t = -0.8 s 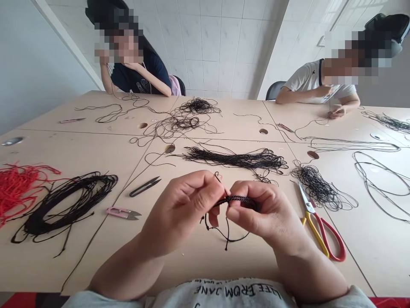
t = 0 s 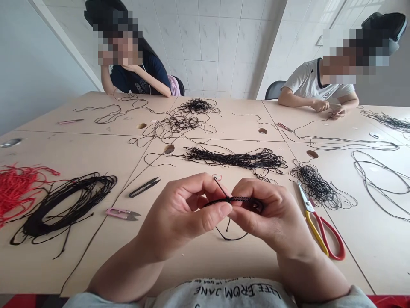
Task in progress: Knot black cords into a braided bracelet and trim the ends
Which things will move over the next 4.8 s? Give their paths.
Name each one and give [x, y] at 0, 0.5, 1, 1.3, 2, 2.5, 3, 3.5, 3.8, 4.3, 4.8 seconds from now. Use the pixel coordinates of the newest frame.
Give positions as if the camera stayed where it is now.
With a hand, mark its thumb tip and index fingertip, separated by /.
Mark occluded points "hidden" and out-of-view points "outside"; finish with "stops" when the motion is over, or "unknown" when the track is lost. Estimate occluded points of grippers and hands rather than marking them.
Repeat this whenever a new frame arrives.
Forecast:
black braided cord bracelet: [231, 200] [231, 196] [230, 199] [231, 200] [232, 197] [228, 185] [232, 190] [233, 196] [231, 193] [223, 174] [226, 180]
left hand: [232, 206]/[226, 208] [231, 195]/[222, 203] [226, 204]/[226, 209] [227, 198]/[222, 208] [226, 194]/[226, 205] [226, 180]/[228, 186] [235, 188]/[229, 189] [239, 196]/[230, 198] [236, 190]/[228, 195] [224, 173]/[218, 178] [224, 177]/[222, 183]
right hand: [216, 214]/[236, 216] [221, 208]/[239, 213] [233, 193]/[239, 210] [231, 195]/[236, 209] [238, 178]/[240, 185] [240, 193]/[235, 201] [238, 193]/[233, 203] [241, 196]/[233, 206] [239, 196]/[232, 205] [235, 197]/[219, 204] [243, 189]/[242, 191]

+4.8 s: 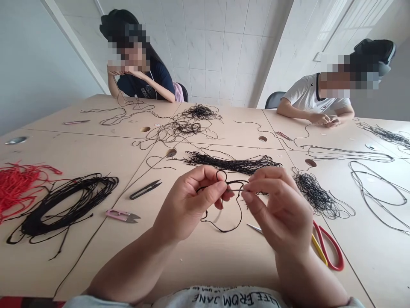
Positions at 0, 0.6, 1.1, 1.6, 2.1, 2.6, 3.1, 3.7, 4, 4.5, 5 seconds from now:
black braided cord bracelet: [229, 184] [232, 191] [235, 191] [239, 203] [239, 201] [231, 195] [227, 197] [245, 207] [255, 210] [259, 210] [252, 207]
left hand: [227, 181]/[225, 187] [230, 189]/[226, 192] [237, 187]/[230, 191] [238, 200]/[233, 205] [238, 200]/[233, 208] [244, 201]/[233, 207] [236, 200]/[234, 206] [250, 217]/[242, 200] [251, 225]/[247, 224] [238, 230]/[259, 223] [246, 226]/[248, 200]
right hand: [245, 193]/[244, 194] [224, 212]/[234, 197] [230, 205]/[231, 207] [241, 184]/[243, 184] [236, 194]/[240, 194] [237, 194]/[234, 196] [236, 196]/[229, 198] [256, 170]/[257, 176] [258, 166]/[259, 173] [258, 167]/[261, 176] [254, 168]/[254, 177]

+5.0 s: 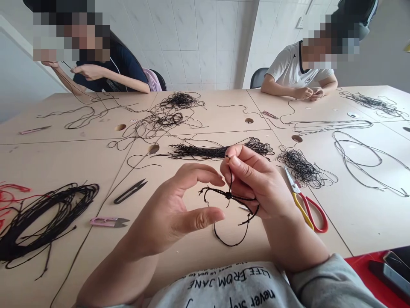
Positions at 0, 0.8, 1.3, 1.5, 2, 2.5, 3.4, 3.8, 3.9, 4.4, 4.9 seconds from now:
black braided cord bracelet: [229, 196] [202, 192] [215, 194] [215, 195] [215, 195] [220, 200] [212, 203] [207, 198] [207, 201] [204, 203] [202, 200]
left hand: [228, 215]/[228, 188] [220, 192]/[218, 194] [220, 200]/[216, 211] [221, 201]/[220, 203] [222, 200]/[227, 200] [227, 207]/[236, 211] [203, 184]/[213, 200] [196, 189]/[208, 199] [195, 191]/[205, 201] [192, 191]/[194, 210] [190, 185]/[190, 214]
right hand: [227, 154]/[230, 163] [209, 195]/[201, 191] [213, 175]/[220, 182] [213, 177]/[221, 183] [215, 180]/[225, 184] [214, 182]/[224, 187] [221, 185]/[223, 178] [202, 212]/[212, 209] [198, 217]/[212, 212] [198, 219]/[210, 215] [202, 205]/[210, 204]

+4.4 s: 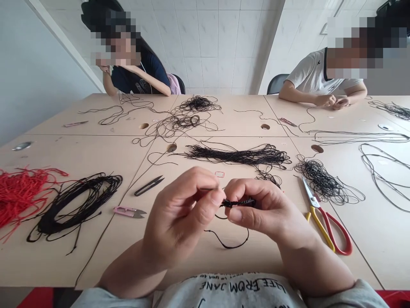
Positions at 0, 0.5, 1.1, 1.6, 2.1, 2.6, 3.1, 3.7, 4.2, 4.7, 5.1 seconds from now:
black braided cord bracelet: [227, 204] [226, 200] [230, 199] [229, 199] [226, 206] [233, 199] [228, 191] [229, 192] [231, 194] [232, 194] [224, 199]
left hand: [216, 191]/[218, 209] [217, 184]/[216, 213] [234, 196]/[231, 201] [229, 194]/[229, 207] [220, 189]/[221, 206] [234, 200]/[234, 205] [218, 192]/[223, 193] [223, 186]/[220, 195] [228, 199]/[223, 202] [228, 197]/[226, 205] [234, 197]/[228, 205]
right hand: [223, 219]/[232, 216] [228, 205]/[232, 206] [239, 190]/[237, 199] [232, 196]/[234, 204] [223, 225]/[234, 215] [231, 207]/[235, 207] [226, 199]/[231, 205] [222, 204]/[230, 217] [232, 189]/[239, 204] [233, 189]/[240, 203] [227, 199]/[227, 201]

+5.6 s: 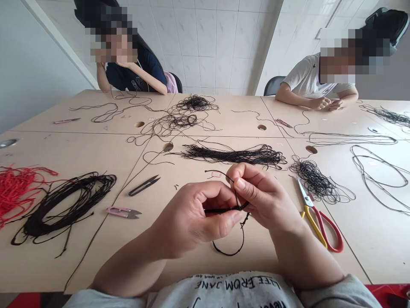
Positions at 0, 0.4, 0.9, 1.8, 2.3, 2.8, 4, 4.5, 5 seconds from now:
black braided cord bracelet: [237, 209] [237, 207] [228, 190] [225, 192] [227, 191] [224, 189] [223, 193] [227, 191] [226, 189]
left hand: [238, 214]/[227, 219] [237, 211]/[229, 216] [223, 189]/[222, 199] [217, 178]/[215, 201] [225, 187]/[221, 200] [224, 176]/[218, 192] [215, 176]/[215, 202] [224, 186]/[222, 202] [222, 181]/[220, 199]
right hand: [231, 178]/[232, 187] [229, 178]/[230, 185] [219, 199]/[227, 199] [229, 185]/[233, 200] [228, 187]/[231, 200] [229, 200]/[225, 205] [230, 195]/[236, 193] [230, 195]/[235, 193] [236, 197]/[235, 191]

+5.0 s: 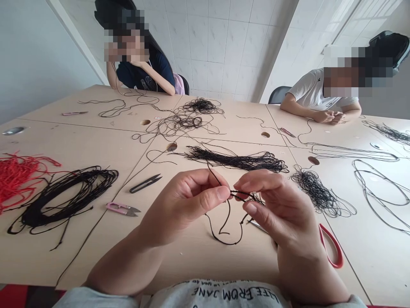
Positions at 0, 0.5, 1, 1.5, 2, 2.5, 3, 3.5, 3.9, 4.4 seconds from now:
left hand: [230, 186]/[226, 203] [228, 180]/[226, 204] [232, 184]/[230, 198] [238, 192]/[234, 204] [231, 188]/[231, 204] [234, 193]/[234, 205] [232, 189]/[226, 211] [234, 189]/[229, 208] [237, 188]/[230, 207] [234, 191]/[224, 206]
right hand: [242, 203]/[243, 197] [243, 197]/[246, 194] [241, 201]/[241, 199] [249, 206]/[235, 221] [248, 207]/[238, 219] [246, 208]/[247, 210] [239, 197]/[242, 200] [236, 197]/[240, 193] [232, 200]/[241, 202] [228, 203]/[237, 204]

